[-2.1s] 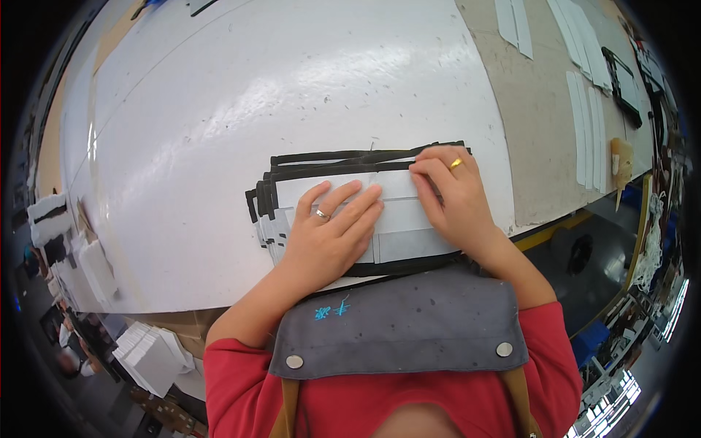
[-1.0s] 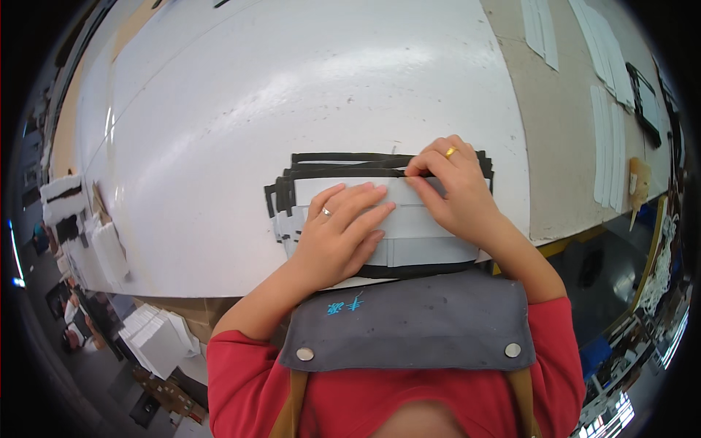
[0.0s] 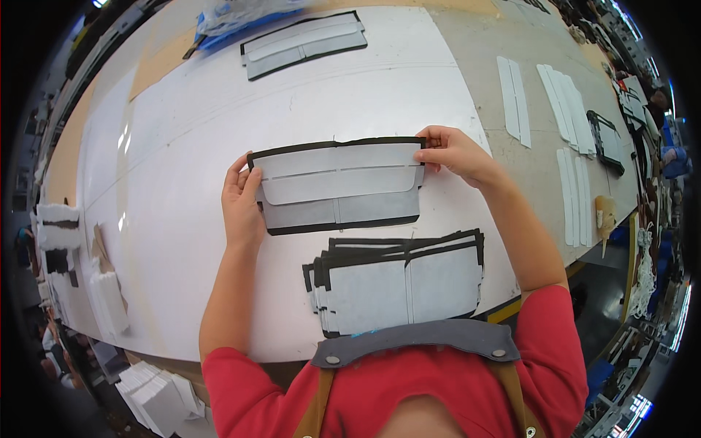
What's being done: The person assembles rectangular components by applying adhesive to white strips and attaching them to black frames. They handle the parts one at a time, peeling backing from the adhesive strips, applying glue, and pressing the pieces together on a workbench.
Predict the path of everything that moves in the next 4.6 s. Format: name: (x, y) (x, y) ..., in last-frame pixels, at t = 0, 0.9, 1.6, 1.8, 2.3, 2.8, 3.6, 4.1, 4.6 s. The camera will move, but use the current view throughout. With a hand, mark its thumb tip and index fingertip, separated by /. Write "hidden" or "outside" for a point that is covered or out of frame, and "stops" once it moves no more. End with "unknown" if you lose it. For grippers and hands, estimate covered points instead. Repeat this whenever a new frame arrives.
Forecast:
black-edged grey panel: (337, 186) (300, 58) (303, 57) (308, 50) stops
white slotted strip: (568, 197) (568, 197) (568, 197) (568, 197) (568, 197) (571, 186) (425, 249) (412, 285) (406, 281)
left hand: (257, 170)/(252, 156) (240, 58)/(227, 48) (238, 54)/(225, 52) (201, 67)/(202, 67) (262, 101)/(264, 90) (311, 149)/(316, 136) (345, 240)/(341, 217) (345, 306)/(313, 269) (340, 303)/(341, 286)
right hand: (417, 157)/(414, 150) (354, 26)/(363, 18) (357, 24)/(361, 24) (467, 53)/(465, 55) (523, 103)/(523, 101) (559, 162)/(560, 159) (492, 233)/(481, 232) (482, 289)/(506, 254) (467, 290)/(467, 268)

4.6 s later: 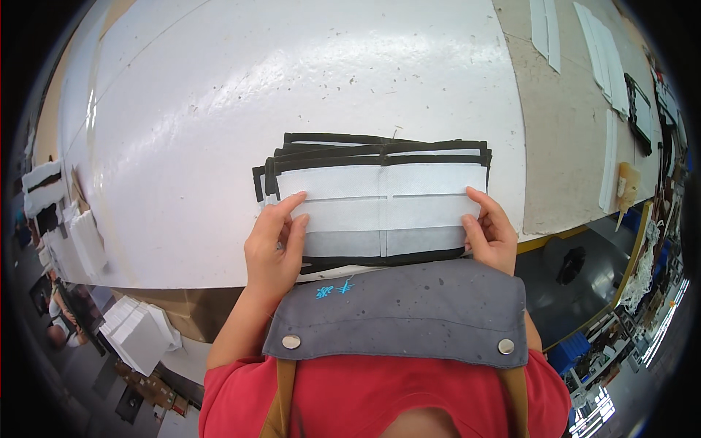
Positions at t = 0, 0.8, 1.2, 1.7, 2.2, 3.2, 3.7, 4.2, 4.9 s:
black-edged grey panel: (383, 239) (383, 239) (383, 239) (383, 239) (383, 239) (383, 239) (370, 220) (361, 216) (336, 167)
white slotted strip: (386, 197) (383, 196) (386, 197) (383, 195) (381, 196) (382, 191) (372, 188) (363, 181) (340, 139)
left hand: (300, 219)/(302, 197) (301, 215)/(305, 192) (296, 214)/(302, 192) (352, 220)/(366, 203) (363, 229)/(371, 218) (238, 205)/(223, 171) (269, 199)/(251, 167) (267, 174)/(251, 141) (237, 147)/(214, 119)
right hand: (463, 221)/(466, 192) (463, 219)/(465, 189) (462, 219)/(463, 184) (426, 179)/(425, 162) (403, 173)/(405, 167) (490, 172)/(489, 146) (426, 162)/(426, 160) (433, 164)/(433, 146) (443, 123)/(451, 114)

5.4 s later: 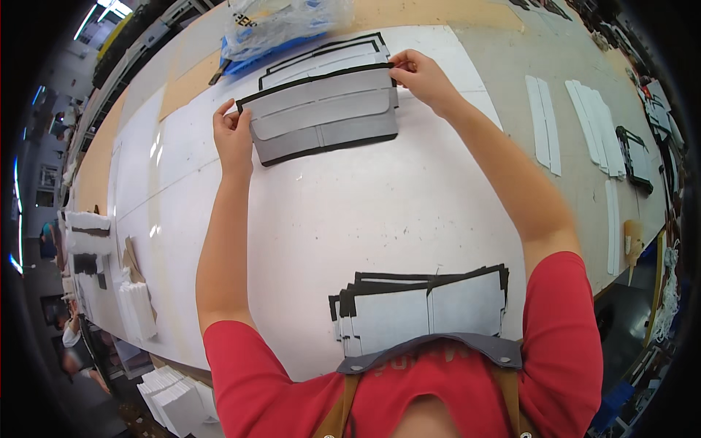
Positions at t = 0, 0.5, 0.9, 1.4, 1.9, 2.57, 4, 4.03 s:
black-edged grey panel: (320, 120) (320, 91) (321, 90) (341, 91) (333, 91) (322, 88) stops
white slotted strip: (318, 103) (318, 78) (318, 77) (337, 75) (332, 75) (316, 71) stops
white slotted strip: (612, 227) (612, 227) (612, 227) (612, 227) (612, 227) (612, 227) (483, 231) (483, 239)
left hand: (249, 111)/(237, 103) (261, 86)/(247, 79) (261, 91)/(248, 81) (339, 85)/(333, 73) (334, 87)/(327, 76) (350, 85)/(355, 74) (452, 279)/(437, 245) (440, 282)/(431, 255)
right hand: (390, 73)/(390, 66) (377, 52)/(387, 41) (375, 52)/(383, 41) (384, 41)/(390, 35) (375, 42)/(379, 37) (549, 147)/(555, 147) (568, 242)/(557, 232) (563, 246)/(552, 236)

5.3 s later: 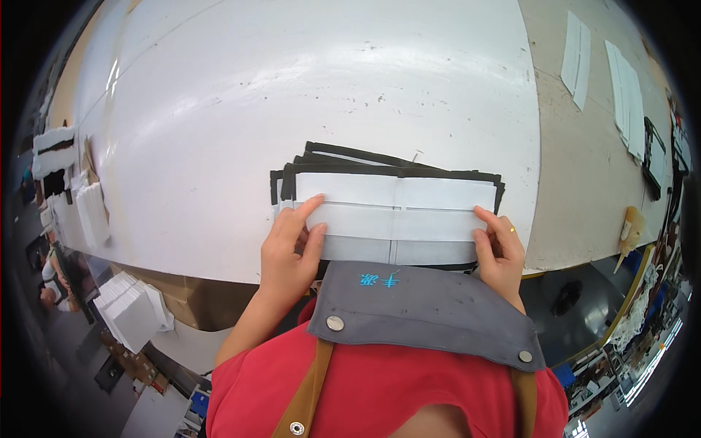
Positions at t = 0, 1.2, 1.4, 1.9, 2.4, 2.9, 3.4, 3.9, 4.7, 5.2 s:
white slotted strip: (396, 207) (392, 211) (395, 208) (398, 209) (399, 212) (406, 212) (407, 216) (405, 214) (395, 204) (390, 227)
left hand: (321, 231)/(320, 200) (317, 230)/(318, 201) (320, 226)/(321, 201) (372, 229)/(390, 216) (373, 227)/(392, 221) (377, 229)/(393, 220) (384, 234)/(391, 223) (382, 234)/(393, 215) (295, 206)/(274, 167) (304, 209)/(279, 167)
right hand: (476, 233)/(477, 210) (475, 232)/(477, 203) (486, 215)/(486, 191) (420, 182)/(418, 171) (421, 184)/(421, 179) (428, 176)/(423, 168) (424, 190)/(422, 184) (420, 207)/(412, 186) (427, 182)/(430, 174) (439, 207)/(443, 212)

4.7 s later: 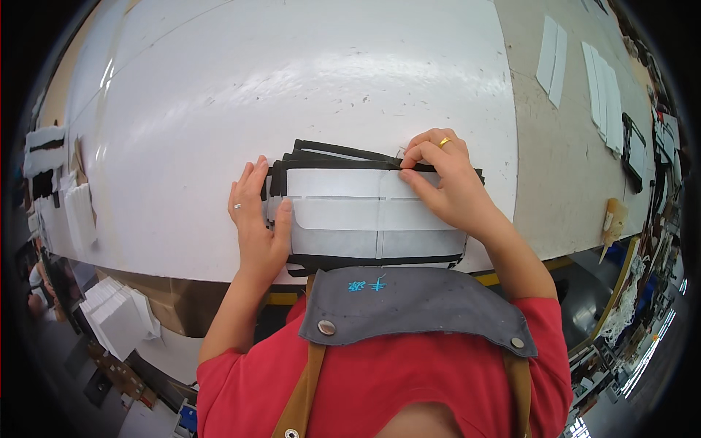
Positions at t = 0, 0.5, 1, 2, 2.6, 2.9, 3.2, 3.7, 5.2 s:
black-edged grey panel: (380, 228) (376, 235) (332, 199) outside outside stops
white slotted strip: (380, 198) (376, 215) (333, 176) outside outside stops
white slotted strip: (552, 60) (552, 60) (552, 60) (552, 60) (552, 60) (548, 59) (549, 55) (576, 101) (557, 185)
white slotted strip: hidden hidden hidden hidden hidden hidden hidden (609, 101) (598, 81)
left hand: (284, 203)/(265, 164) (293, 205)/(269, 165) (231, 161)/(205, 128) outside outside outside (462, 21)/(463, 11) (527, 86)/(515, 70) (577, 100)/(586, 86)
right hand: (410, 177)/(413, 169) (422, 196)/(427, 200) (431, 173)/(438, 160) outside outside (553, 79)/(554, 77) (541, 67)/(543, 66) (552, 97)/(554, 90) (585, 87)/(582, 90)

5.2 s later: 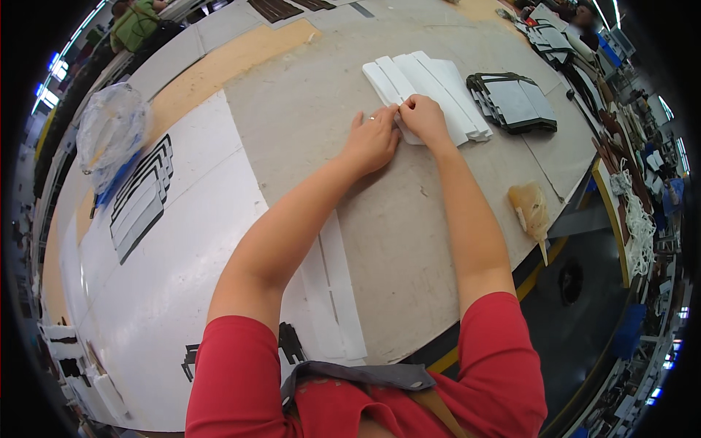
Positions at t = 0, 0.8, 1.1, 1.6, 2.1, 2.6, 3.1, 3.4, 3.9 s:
white slotted strip: (394, 93) (540, 152) (392, 266) (403, 303) (397, 320) (392, 330) (296, 304) (342, 336) (369, 361)
white slotted strip: (399, 95) (541, 153) (395, 256) (407, 291) (404, 305) (402, 314) (581, 209) (449, 217) (445, 307)
left hand: (395, 134)/(395, 108) (421, 148)/(416, 127) (397, 273)/(393, 258) (401, 297)/(396, 290) (399, 307)/(392, 300) (395, 315)/(391, 310) (285, 285)/(287, 286) (316, 295)/(313, 296) (376, 338)/(374, 318)
right hand: (403, 107)/(406, 111) (557, 184)/(558, 181) (408, 261)/(404, 262) (408, 291)/(403, 287) (402, 306)/(402, 307) (405, 312)/(404, 312) (582, 242)/(575, 237) (453, 238)/(461, 229) (376, 345)/(389, 316)

